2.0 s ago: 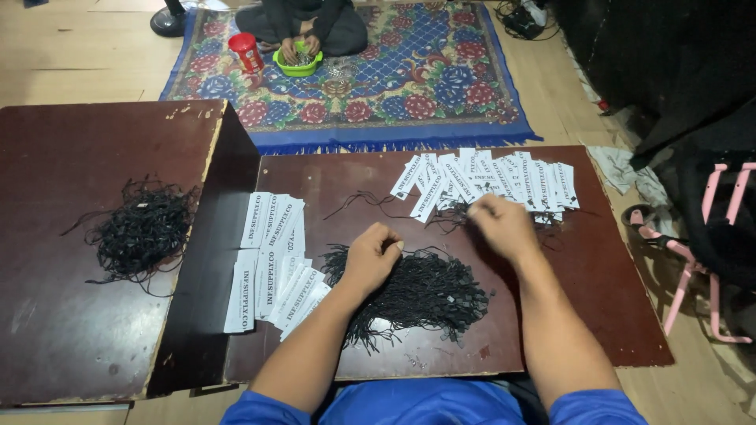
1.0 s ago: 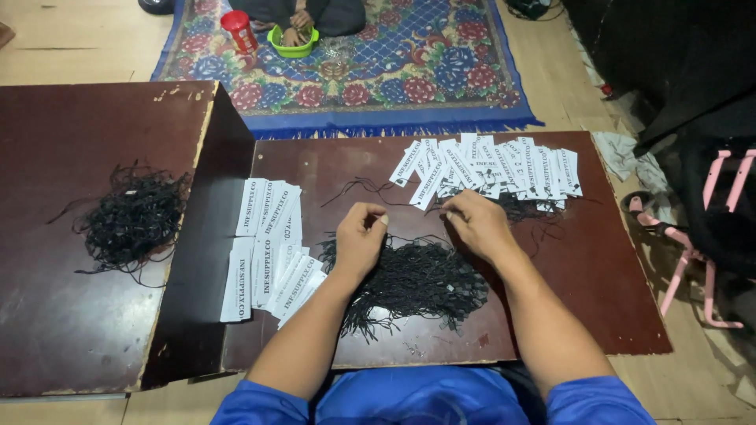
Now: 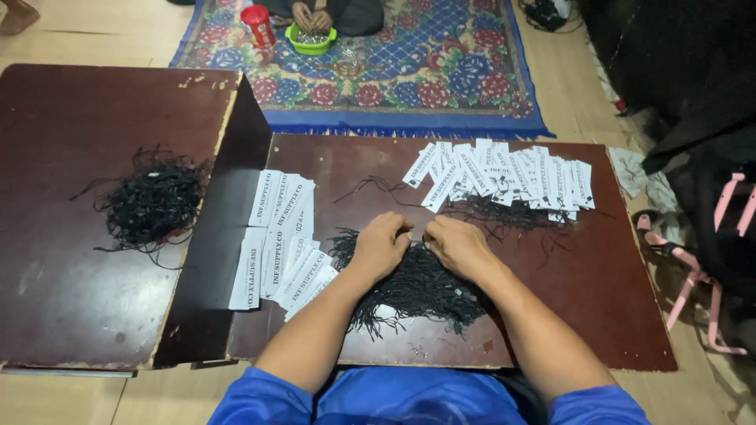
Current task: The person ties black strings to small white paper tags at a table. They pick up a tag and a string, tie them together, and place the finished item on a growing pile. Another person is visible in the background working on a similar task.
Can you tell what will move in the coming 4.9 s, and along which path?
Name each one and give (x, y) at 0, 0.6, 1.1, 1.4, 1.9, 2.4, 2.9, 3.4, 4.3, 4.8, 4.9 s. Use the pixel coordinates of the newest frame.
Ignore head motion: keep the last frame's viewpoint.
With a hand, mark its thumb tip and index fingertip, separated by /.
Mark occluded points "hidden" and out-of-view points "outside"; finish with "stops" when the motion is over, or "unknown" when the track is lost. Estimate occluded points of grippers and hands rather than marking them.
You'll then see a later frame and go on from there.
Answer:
left hand: (409, 235)/(406, 231) (409, 235)/(406, 233) (409, 235)/(409, 232) (408, 235)/(407, 231) (411, 246)/(414, 238) (409, 245)/(411, 237) (411, 242)/(411, 236) (418, 240)/(417, 233) (423, 242)/(419, 241) (405, 232)/(413, 219) (412, 233)/(417, 217)
right hand: (428, 245)/(435, 240) (428, 243)/(437, 240) (431, 243)/(439, 240) (452, 237)/(454, 233) (453, 239)/(454, 237) (429, 249)/(437, 246) (436, 244)/(440, 241) (436, 241)/(435, 238) (440, 231)/(435, 228) (455, 222)/(451, 218) (454, 220)/(451, 218)

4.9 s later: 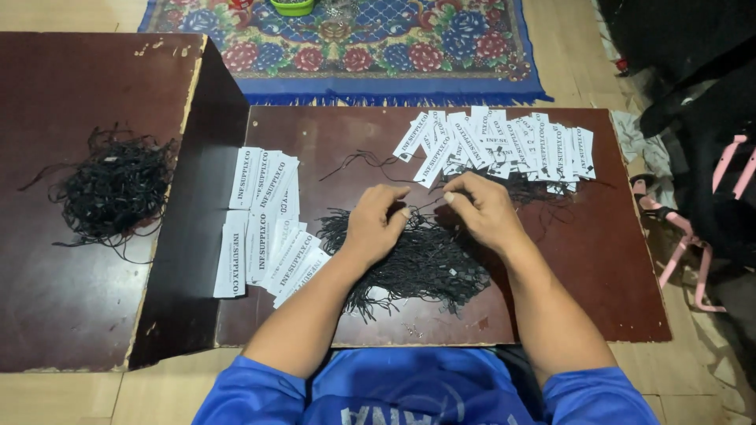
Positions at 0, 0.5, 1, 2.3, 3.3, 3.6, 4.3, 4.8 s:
black string: (428, 205) (438, 203) (415, 215) (432, 197) (412, 212) (412, 212) (418, 213) (420, 214)
left hand: (405, 210)/(410, 193) (415, 218)/(412, 218) (414, 218)/(409, 216) (410, 211)/(408, 212) (411, 214)/(409, 212) (411, 215)/(412, 207) stops
right hand: (450, 195)/(446, 192) (461, 184)/(458, 179) (419, 226)/(416, 211) (464, 181)/(461, 191) (416, 218)/(409, 207) (417, 223)/(410, 201) (419, 216)/(417, 216) (423, 213)/(421, 216)

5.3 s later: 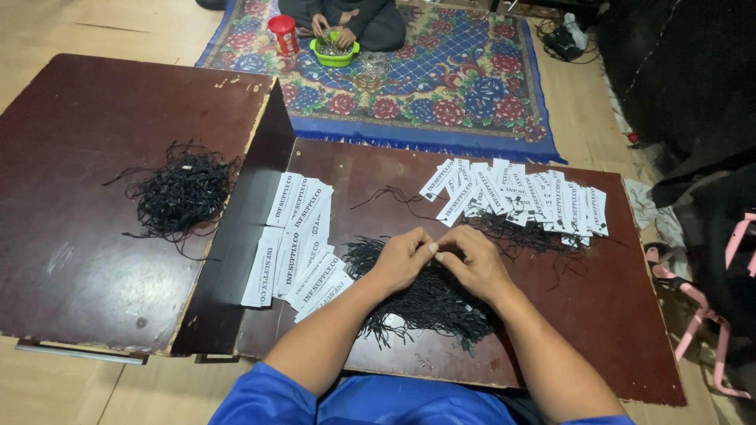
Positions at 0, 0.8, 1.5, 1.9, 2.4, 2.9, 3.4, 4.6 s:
stack of white paper tags: (320, 282) (320, 282) (320, 282) (320, 282) (320, 282) (320, 282) (320, 282) (299, 276)
left hand: (432, 246)/(430, 251) (435, 248)/(431, 252) (434, 248)/(431, 254) (435, 249)/(431, 255) (433, 249)/(430, 255) (432, 248)/(429, 256) (376, 208)/(377, 206) (319, 262)/(311, 242)
right hand: (437, 254)/(438, 247) (440, 250)/(441, 252) (438, 256)/(440, 256) (438, 255)/(441, 257) (439, 254)/(441, 257) (437, 255)/(441, 256) (448, 243)/(448, 246) (449, 240)/(451, 244)

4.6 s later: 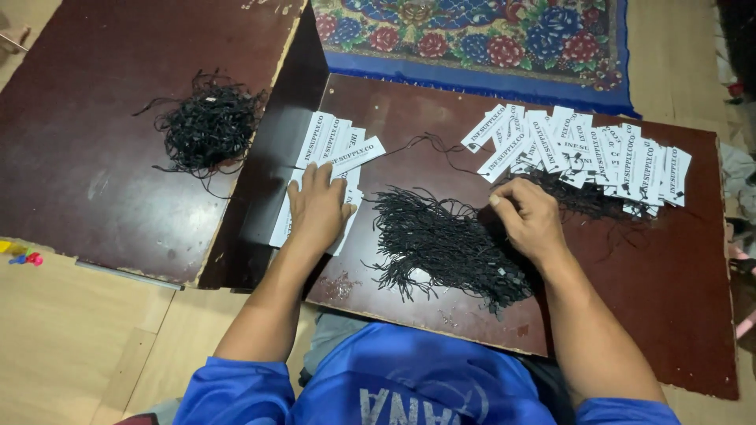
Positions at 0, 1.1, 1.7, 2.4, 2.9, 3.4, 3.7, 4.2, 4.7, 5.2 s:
white paper tag: hidden hidden (395, 177) (458, 188) (469, 187) (458, 192) (453, 197) (463, 213) stops
left hand: (350, 208)/(342, 188) (344, 148)/(337, 157) (387, 150)/(393, 135) (440, 166)/(434, 160) (457, 177)/(456, 149) (454, 169)/(456, 155) (456, 174)/(466, 167) (474, 193)/(483, 182) (478, 198)/(486, 187) (478, 198)/(486, 187)

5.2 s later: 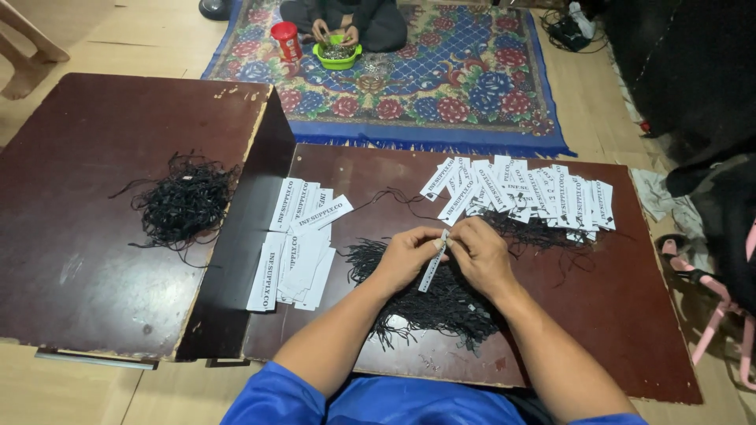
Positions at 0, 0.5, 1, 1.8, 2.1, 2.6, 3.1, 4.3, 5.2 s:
white paper tag: (433, 261) (432, 259) (433, 260) (432, 261) (434, 263) (432, 268) (426, 272) (434, 277) (441, 277)
left hand: (441, 243)/(447, 232) (439, 240)/(446, 230) (441, 241)/(448, 230) (440, 241)/(447, 231) (440, 241)/(448, 232) (442, 245)/(446, 236) (440, 242)/(441, 243) (438, 242)/(437, 250) (440, 243)/(439, 249)

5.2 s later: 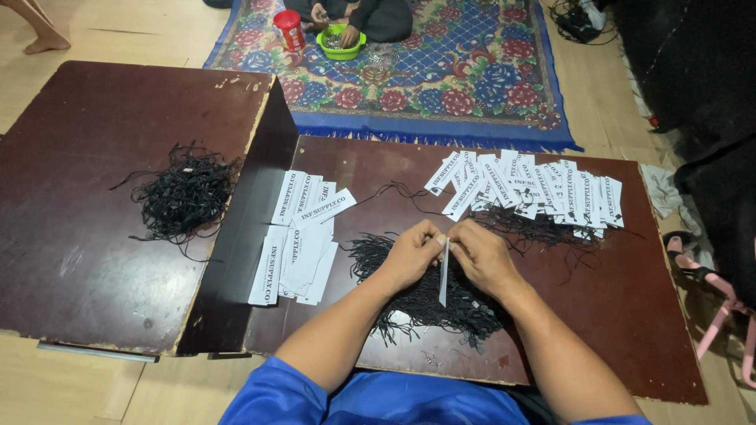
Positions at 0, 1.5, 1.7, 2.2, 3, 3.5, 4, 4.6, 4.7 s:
white paper tag: (444, 273) (442, 274) (435, 274) (443, 275) (442, 274) (444, 278) (426, 263) (463, 194) (488, 182)
black string: (446, 243) (445, 242) (443, 240) (444, 241) (445, 242) (435, 239) (435, 234) (440, 225) (450, 225)
left hand: (443, 238)/(442, 245) (442, 237)/(443, 241) (441, 238)/(444, 239) (442, 238)/(447, 238) (444, 239)/(444, 243) (438, 236)/(439, 244) (419, 222)/(422, 223) (408, 211)/(404, 214) (409, 211)/(405, 215)
right hand: (448, 243)/(448, 244) (448, 240)/(447, 241) (447, 239)/(444, 238) (447, 241)/(446, 242) (449, 240)/(447, 241) (448, 247)/(437, 240) (453, 243)/(449, 240) (478, 220)/(480, 223) (497, 211)/(499, 213)

